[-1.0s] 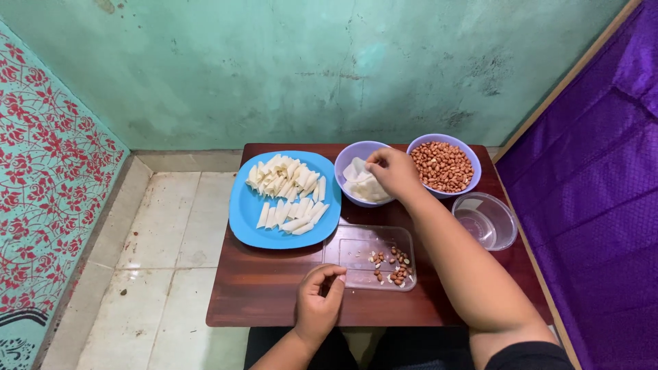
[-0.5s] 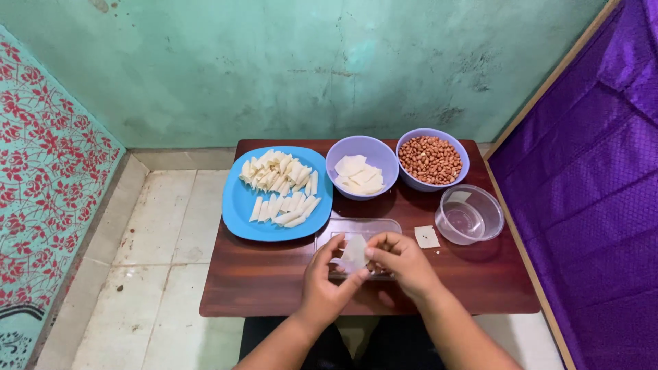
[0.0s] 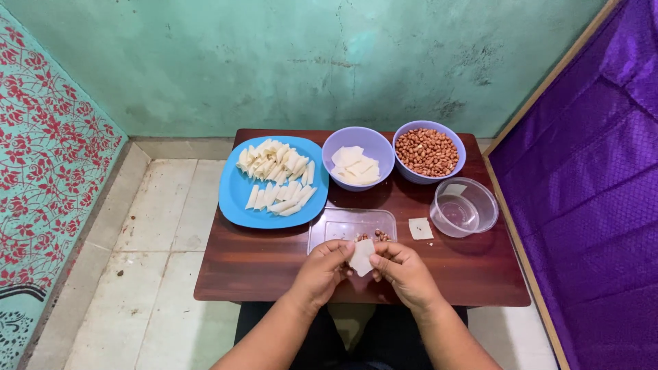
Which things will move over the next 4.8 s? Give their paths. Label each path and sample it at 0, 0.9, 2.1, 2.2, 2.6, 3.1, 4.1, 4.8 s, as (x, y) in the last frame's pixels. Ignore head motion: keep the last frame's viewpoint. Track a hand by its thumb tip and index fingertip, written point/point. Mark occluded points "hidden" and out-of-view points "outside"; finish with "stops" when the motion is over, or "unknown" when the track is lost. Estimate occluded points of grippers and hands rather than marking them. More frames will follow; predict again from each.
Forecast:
thin white square pastry wrapper: (362, 257) (353, 244) (363, 244) (349, 245) (355, 260) (353, 249) (344, 236) (348, 236)
left hand: (352, 245)/(357, 250) (354, 249)/(360, 246) (356, 256)/(358, 243) (357, 254)/(359, 249) (358, 265)/(361, 265) (349, 252)/(351, 245) (345, 241)/(345, 235) (359, 245)/(357, 251)
right hand: (371, 259)/(368, 252) (356, 262)/(356, 255) (361, 255)/(360, 250) (353, 262)/(355, 258) (356, 253)/(356, 245) (356, 236)/(355, 233) (364, 255)/(365, 251) (361, 257)/(358, 252)

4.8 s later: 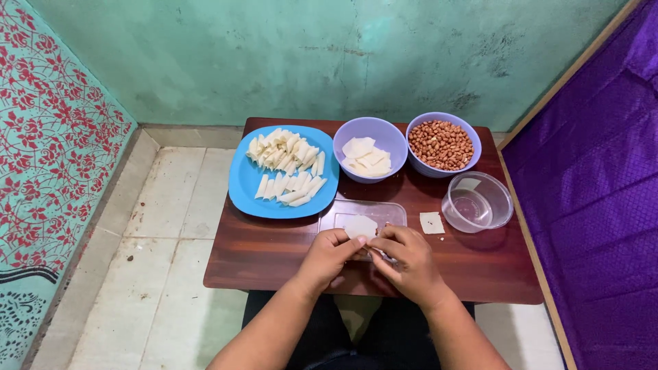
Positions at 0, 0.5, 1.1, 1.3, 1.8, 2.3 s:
left hand: (370, 238)/(368, 244) (366, 251)/(364, 249) (368, 246)/(367, 234) (364, 246)/(361, 244) (367, 242)/(367, 232) (374, 253)/(375, 236)
right hand: (372, 250)/(370, 245) (371, 252)/(366, 241) (366, 245)/(365, 239) (366, 244)/(367, 240) (366, 245)/(367, 243) (371, 242)/(380, 230)

